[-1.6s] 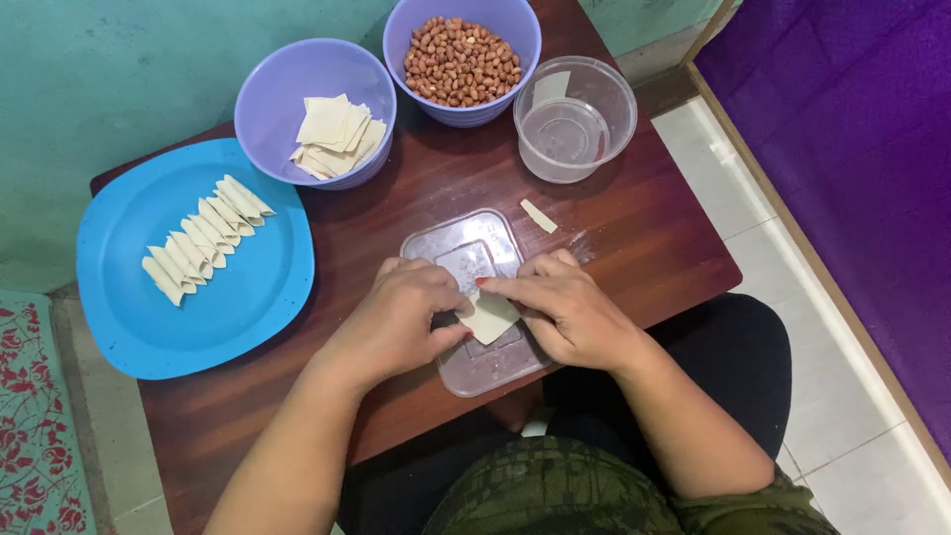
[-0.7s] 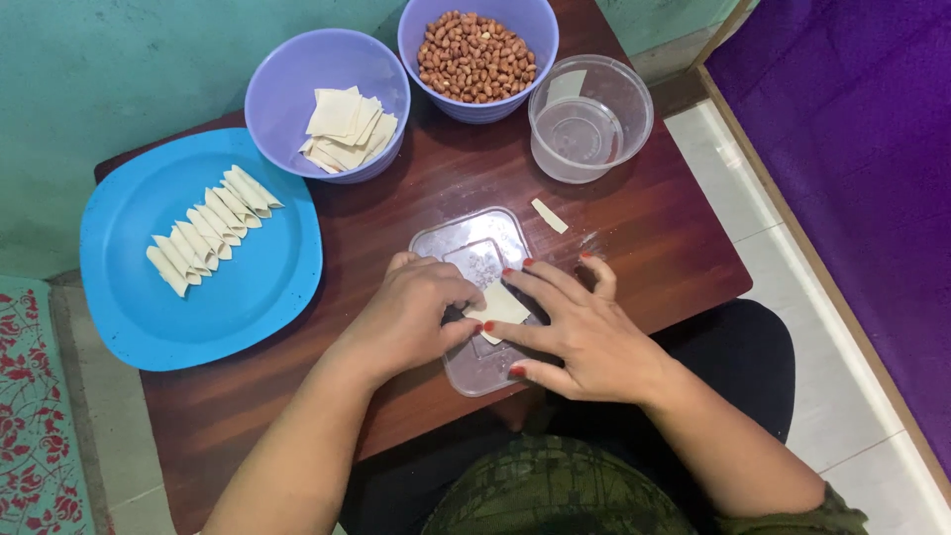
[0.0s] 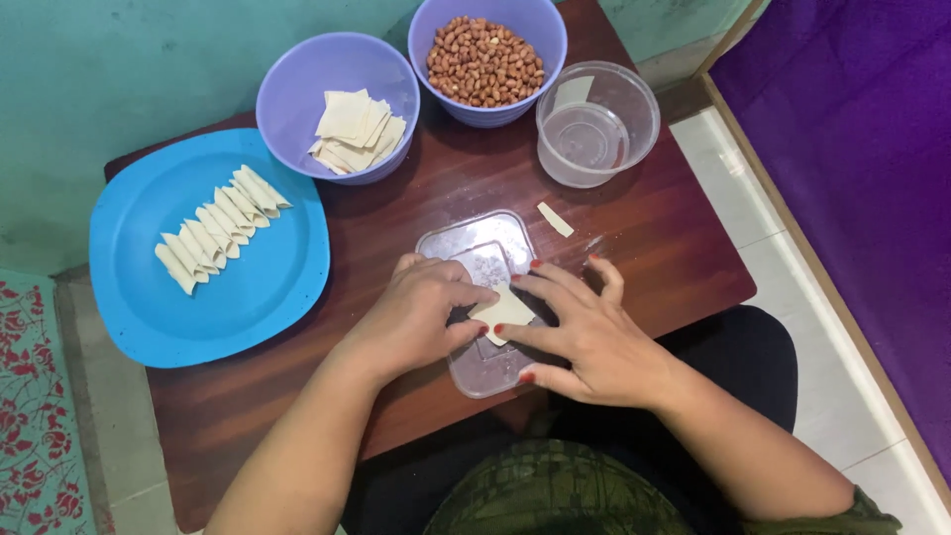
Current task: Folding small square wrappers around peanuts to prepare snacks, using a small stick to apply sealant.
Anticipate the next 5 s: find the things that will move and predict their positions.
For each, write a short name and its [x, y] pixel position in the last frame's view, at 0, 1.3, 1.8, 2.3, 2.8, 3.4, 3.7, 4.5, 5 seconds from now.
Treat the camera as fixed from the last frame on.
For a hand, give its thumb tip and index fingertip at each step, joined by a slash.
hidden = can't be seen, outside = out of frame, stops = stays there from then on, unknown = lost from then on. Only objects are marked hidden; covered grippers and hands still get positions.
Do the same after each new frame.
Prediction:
right hand: [522, 378]/[504, 333] [560, 320]/[535, 306] [541, 336]/[524, 315] [538, 337]/[524, 311] [558, 254]/[553, 232] [474, 50]/[460, 51] [456, 58]/[452, 60] [515, 50]/[503, 52] [500, 53]/[484, 50]

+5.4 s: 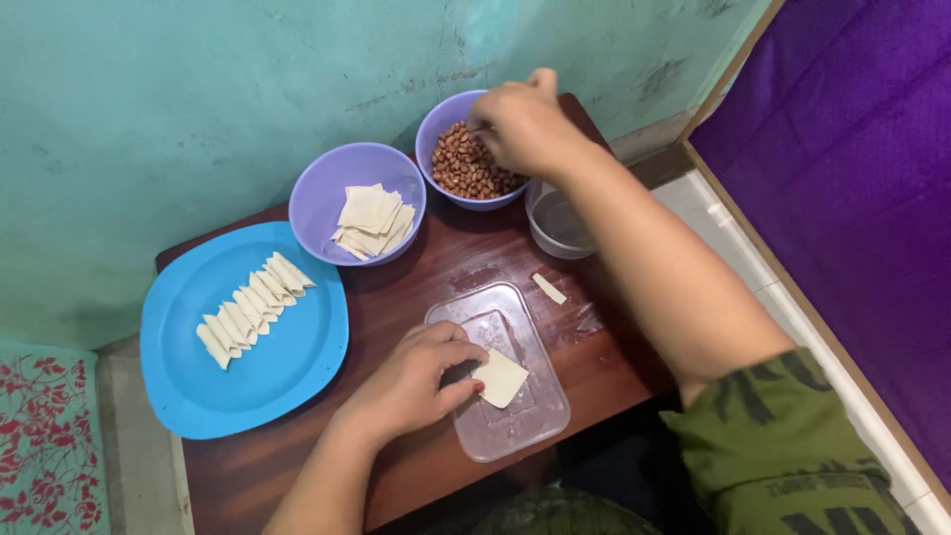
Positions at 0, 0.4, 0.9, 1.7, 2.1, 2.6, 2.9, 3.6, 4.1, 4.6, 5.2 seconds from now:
reddish-brown peanut: hidden hidden [496, 160] [497, 401] [498, 401] [497, 400] [498, 399] hidden hidden hidden hidden
left hand: [472, 389]/[482, 360] [462, 459]/[465, 422] [501, 432]/[495, 405] [500, 417]/[490, 405] [498, 415]/[493, 403] [496, 412]/[495, 400] [493, 410]/[494, 397] [490, 407]/[492, 401] [488, 404]/[491, 399] [491, 406]/[492, 400] [489, 400]/[490, 390]
right hand: [485, 137]/[477, 135] [595, 321]/[586, 311] [509, 171]/[505, 168] [509, 401]/[502, 405] [504, 403]/[502, 402] [503, 400]/[501, 401] [507, 401]/[501, 401] [507, 410]/[502, 403] [504, 409]/[503, 405] [510, 413]/[502, 398] [503, 401]/[502, 397]

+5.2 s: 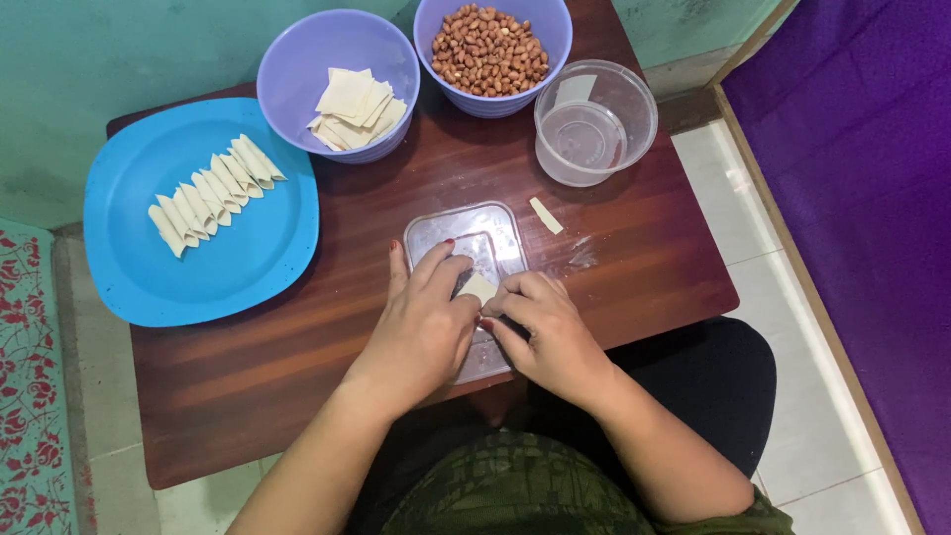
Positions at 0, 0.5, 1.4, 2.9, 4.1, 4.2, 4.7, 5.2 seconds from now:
right hand: [486, 319]/[485, 315] [487, 314]/[484, 308] [490, 313]/[485, 308] [491, 322]/[489, 310] [577, 123]/[592, 144] [585, 117]/[594, 141] [551, 301]/[504, 291] [578, 277]/[527, 253]

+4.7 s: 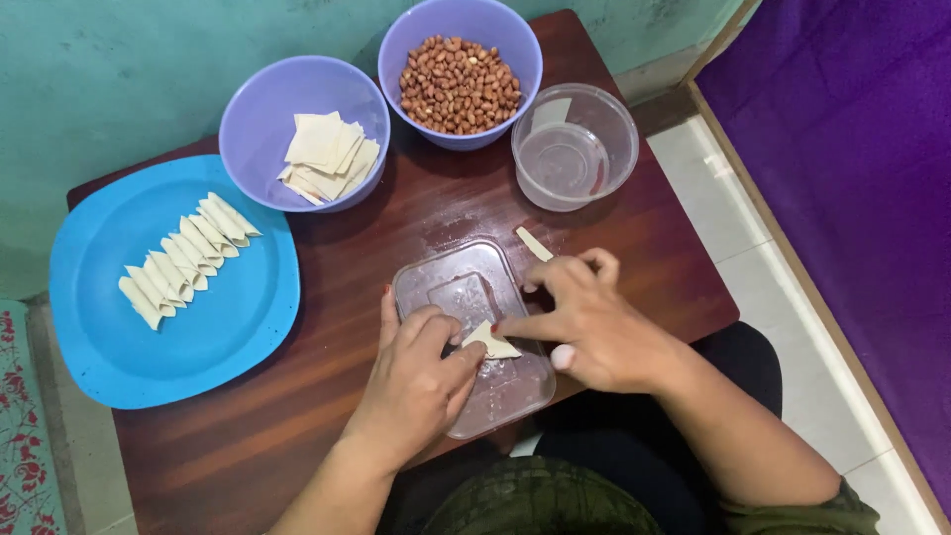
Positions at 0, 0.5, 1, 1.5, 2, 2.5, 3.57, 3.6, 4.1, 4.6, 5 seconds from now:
left hand: [476, 366]/[481, 349] [476, 367]/[480, 348] [477, 367]/[479, 350] [476, 366]/[482, 346] [477, 364]/[482, 349] [475, 366]/[482, 351] [493, 355]/[486, 345] stops
right hand: [552, 345]/[502, 329] [578, 319]/[521, 289] [574, 160]/[588, 165] [555, 369]/[506, 338] [549, 388]/[504, 344] [545, 372]/[527, 332] [507, 352]/[510, 344] [507, 352]/[511, 344] [508, 350]/[507, 339] [511, 350]/[510, 338] [512, 348]/[515, 338]

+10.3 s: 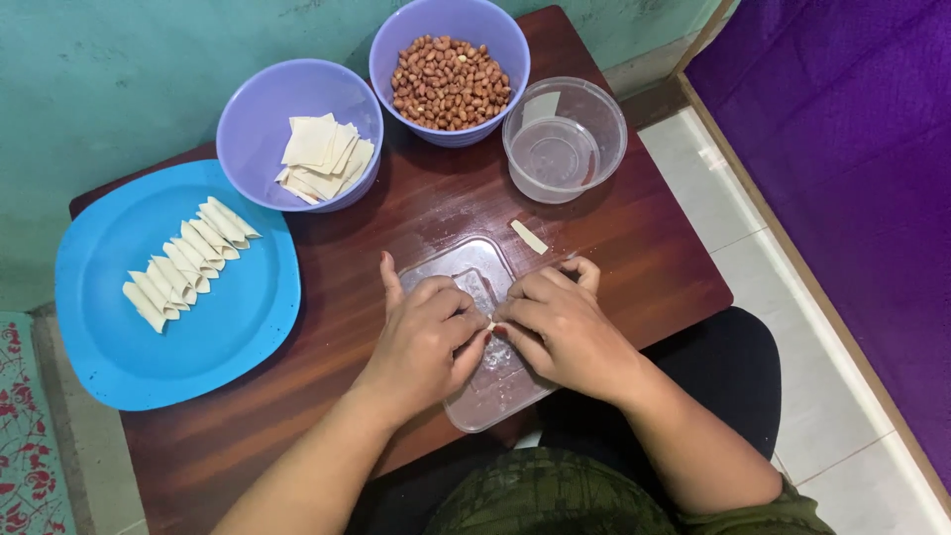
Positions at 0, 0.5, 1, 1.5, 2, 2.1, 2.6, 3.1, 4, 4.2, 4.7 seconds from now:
left hand: [488, 328]/[485, 325] [492, 326]/[486, 320] [493, 324]/[485, 317] [479, 325]/[468, 316] [480, 333]/[483, 332] [479, 333]/[478, 336] [482, 342]/[492, 344] [484, 338]/[492, 326] [477, 333]/[474, 278] [479, 338]/[474, 277] [478, 338]/[481, 282]
right hand: [503, 327]/[506, 325] [502, 324]/[504, 318] [502, 315]/[498, 311] [532, 296]/[515, 285] [485, 335]/[482, 300] [484, 334]/[481, 306] [487, 356]/[484, 330] [483, 351]/[485, 316] [480, 341]/[481, 321] [479, 342]/[483, 324] [475, 346]/[478, 328]

